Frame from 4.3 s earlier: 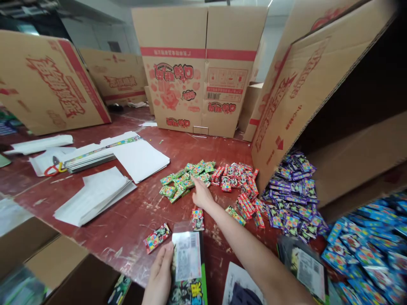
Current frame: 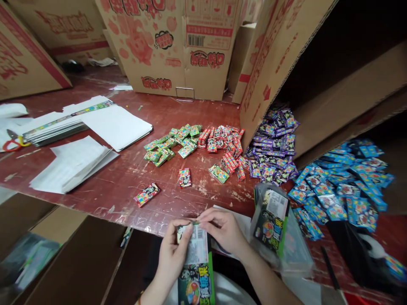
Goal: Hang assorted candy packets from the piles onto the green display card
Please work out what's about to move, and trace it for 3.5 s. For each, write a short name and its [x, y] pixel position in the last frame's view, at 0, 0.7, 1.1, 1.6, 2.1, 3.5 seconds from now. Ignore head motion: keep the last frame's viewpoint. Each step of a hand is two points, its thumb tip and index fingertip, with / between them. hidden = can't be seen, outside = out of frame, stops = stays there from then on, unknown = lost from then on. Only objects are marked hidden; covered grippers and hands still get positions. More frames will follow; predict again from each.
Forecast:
green display card pouch: [195, 268] [186, 216] stops
dark purple plastic piece: [220, 247] [227, 230] [238, 193] stops
white label sheet: [233, 233] [233, 233] [234, 231] [230, 221] [229, 221] [224, 223]
left hand: [192, 227]/[191, 226] [209, 203]/[214, 198] [227, 224]/[227, 210] [219, 211]/[214, 214] [218, 206]/[212, 208] [210, 207]/[202, 211]
right hand: [200, 222]/[198, 223] [229, 239]/[224, 217] [236, 201]/[237, 187] [235, 209]/[231, 206] [235, 203]/[236, 209] [237, 204]/[241, 213]

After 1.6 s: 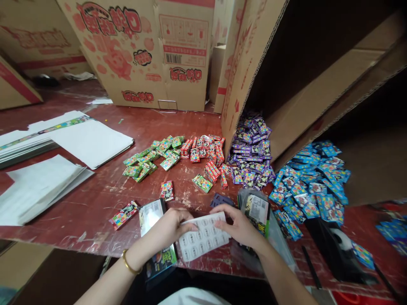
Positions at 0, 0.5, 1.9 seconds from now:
left hand: [199, 226]/[195, 229] [197, 220]/[192, 223] [190, 222]/[182, 227]
right hand: [215, 221]/[213, 217] [216, 214]/[217, 221] [217, 215]/[222, 225]

